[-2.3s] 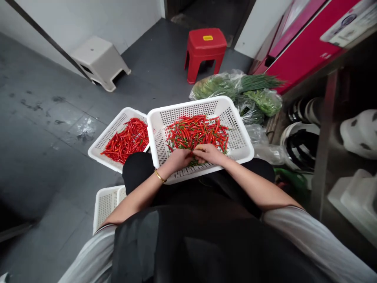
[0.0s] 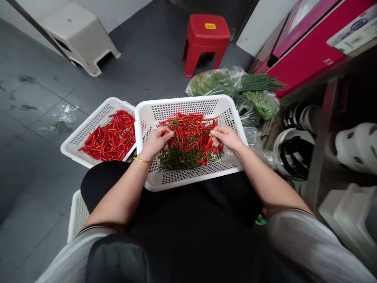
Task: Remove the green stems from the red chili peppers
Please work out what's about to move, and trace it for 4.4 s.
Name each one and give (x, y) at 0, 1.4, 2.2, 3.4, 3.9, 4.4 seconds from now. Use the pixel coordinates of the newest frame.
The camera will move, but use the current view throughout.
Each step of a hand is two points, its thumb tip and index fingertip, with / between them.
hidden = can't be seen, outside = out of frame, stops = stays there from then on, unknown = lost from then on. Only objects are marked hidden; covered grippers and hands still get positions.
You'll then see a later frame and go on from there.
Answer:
handful of red chili peppers: (164, 134) (184, 154) (186, 148) (188, 147) (188, 153) (186, 158)
left hand: (176, 136)/(173, 139) (194, 149)/(186, 156) (200, 149)/(188, 153) (191, 148)/(190, 147) (190, 159)/(184, 160) (194, 167)/(181, 162)
right hand: (208, 133)/(212, 137) (202, 136)/(204, 134) (193, 145)/(198, 147) (196, 145)/(197, 143) (194, 152)/(195, 150) (196, 151)/(198, 155)

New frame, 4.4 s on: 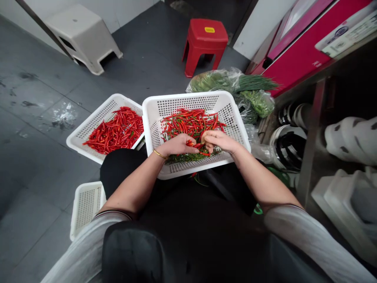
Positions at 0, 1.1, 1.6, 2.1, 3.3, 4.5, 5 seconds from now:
handful of red chili peppers: (191, 145) (192, 142) (186, 145) (191, 143) (203, 132) (187, 138) (191, 135)
left hand: (199, 153)/(186, 149) (203, 141)/(193, 141) (198, 142)/(190, 144) (200, 136)/(196, 137) (215, 135)/(209, 136) (199, 133)/(192, 136) (204, 136)/(198, 135)
right hand: (201, 138)/(202, 144) (203, 138)/(203, 137) (205, 155)/(204, 152) (196, 146)/(196, 148) (206, 129)/(207, 131) (207, 128)/(210, 130) (205, 129)/(213, 132)

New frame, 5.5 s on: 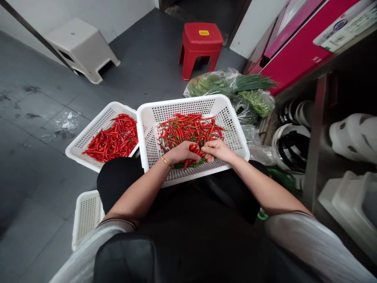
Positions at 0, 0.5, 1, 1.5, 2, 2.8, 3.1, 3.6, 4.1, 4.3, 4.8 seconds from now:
handful of red chili peppers: (193, 152) (188, 145) (192, 149) (183, 141) (187, 143) (184, 144) (192, 149) (184, 140) (190, 144) (189, 143) (187, 143)
left hand: (201, 160)/(197, 156) (200, 148)/(197, 148) (202, 149)/(197, 148) (193, 140)/(191, 137) (197, 144)/(193, 142) (197, 144)/(192, 143) (206, 152)/(199, 149) (196, 139)/(190, 138) (203, 147)/(198, 145) (201, 149)/(196, 143) (196, 146)/(194, 141)
right hand: (200, 150)/(207, 155) (207, 134)/(208, 140) (208, 131)/(211, 134) (207, 137)/(210, 139) (200, 150)/(203, 155) (208, 150)/(211, 152) (198, 167)/(202, 170) (204, 141)/(207, 141) (198, 138)/(206, 139) (197, 135)/(204, 138) (204, 142)/(202, 135)

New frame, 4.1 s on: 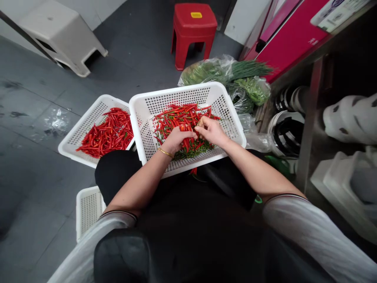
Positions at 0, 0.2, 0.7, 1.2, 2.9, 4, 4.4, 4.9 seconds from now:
left hand: (199, 136)/(194, 134) (197, 138)/(192, 132) (192, 135)/(189, 130) (194, 135)/(189, 132) (188, 134)/(185, 130) (195, 136)/(196, 134) unknown
right hand: (194, 127)/(201, 128) (193, 124)/(199, 127) (200, 131)/(198, 124) (203, 133)/(202, 134) (197, 140)/(202, 141) (195, 129)/(203, 140) (201, 128)/(207, 130) (184, 110)/(190, 108)

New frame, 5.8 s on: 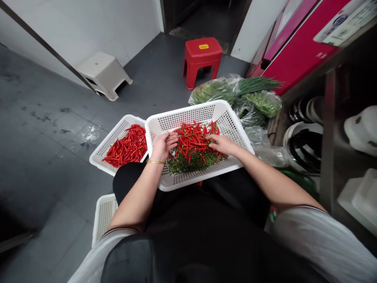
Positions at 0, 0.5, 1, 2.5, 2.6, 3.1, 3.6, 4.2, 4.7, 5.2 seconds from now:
handful of red chili peppers: hidden (184, 141) (197, 151) (190, 148) (177, 139) (188, 148) (174, 141) (182, 150) (183, 145) (179, 143)
left hand: (170, 131)/(174, 134) (187, 137)/(188, 138) (201, 153)/(198, 156) (193, 146)/(190, 147) (180, 134)/(179, 138) (197, 145)/(190, 148) (174, 139)/(176, 137) (189, 147)/(185, 148) (193, 149)/(190, 145) (188, 141)/(186, 140)
right hand: (210, 144)/(206, 139) (202, 138)/(202, 139) (199, 145)/(201, 147) (192, 169)/(199, 176) (194, 158)/(200, 159) (197, 155)/(197, 155) (186, 154)/(187, 155) (194, 148)/(192, 148) (193, 142)/(193, 143) (200, 140)/(205, 141)

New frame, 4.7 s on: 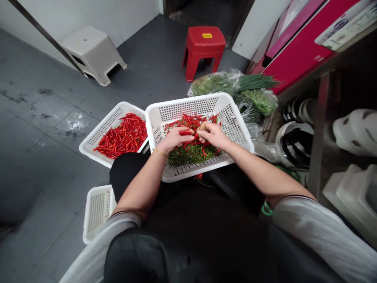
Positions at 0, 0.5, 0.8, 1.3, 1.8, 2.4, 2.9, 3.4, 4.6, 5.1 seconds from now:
handful of red chili peppers: (186, 136) (183, 133) (189, 134) (180, 132) (177, 132) (182, 129) (187, 130) (182, 124) (183, 128) (160, 128)
left hand: (197, 140)/(193, 137) (193, 131)/(190, 131) (199, 131)/(192, 135) (187, 130)/(185, 128) (187, 130)/(184, 127) (190, 132)/(185, 131) (196, 135)/(191, 131) (189, 128)/(186, 127) (195, 126)/(186, 131) (174, 123)/(167, 131)
right hand: (196, 134)/(195, 135) (201, 134)/(205, 134) (197, 140)/(199, 140) (193, 129)/(195, 129) (193, 132)/(194, 131) (196, 129)/(198, 128) (193, 126)/(197, 129) (193, 118)/(193, 120) (192, 138)/(193, 139) (194, 161)/(196, 162)

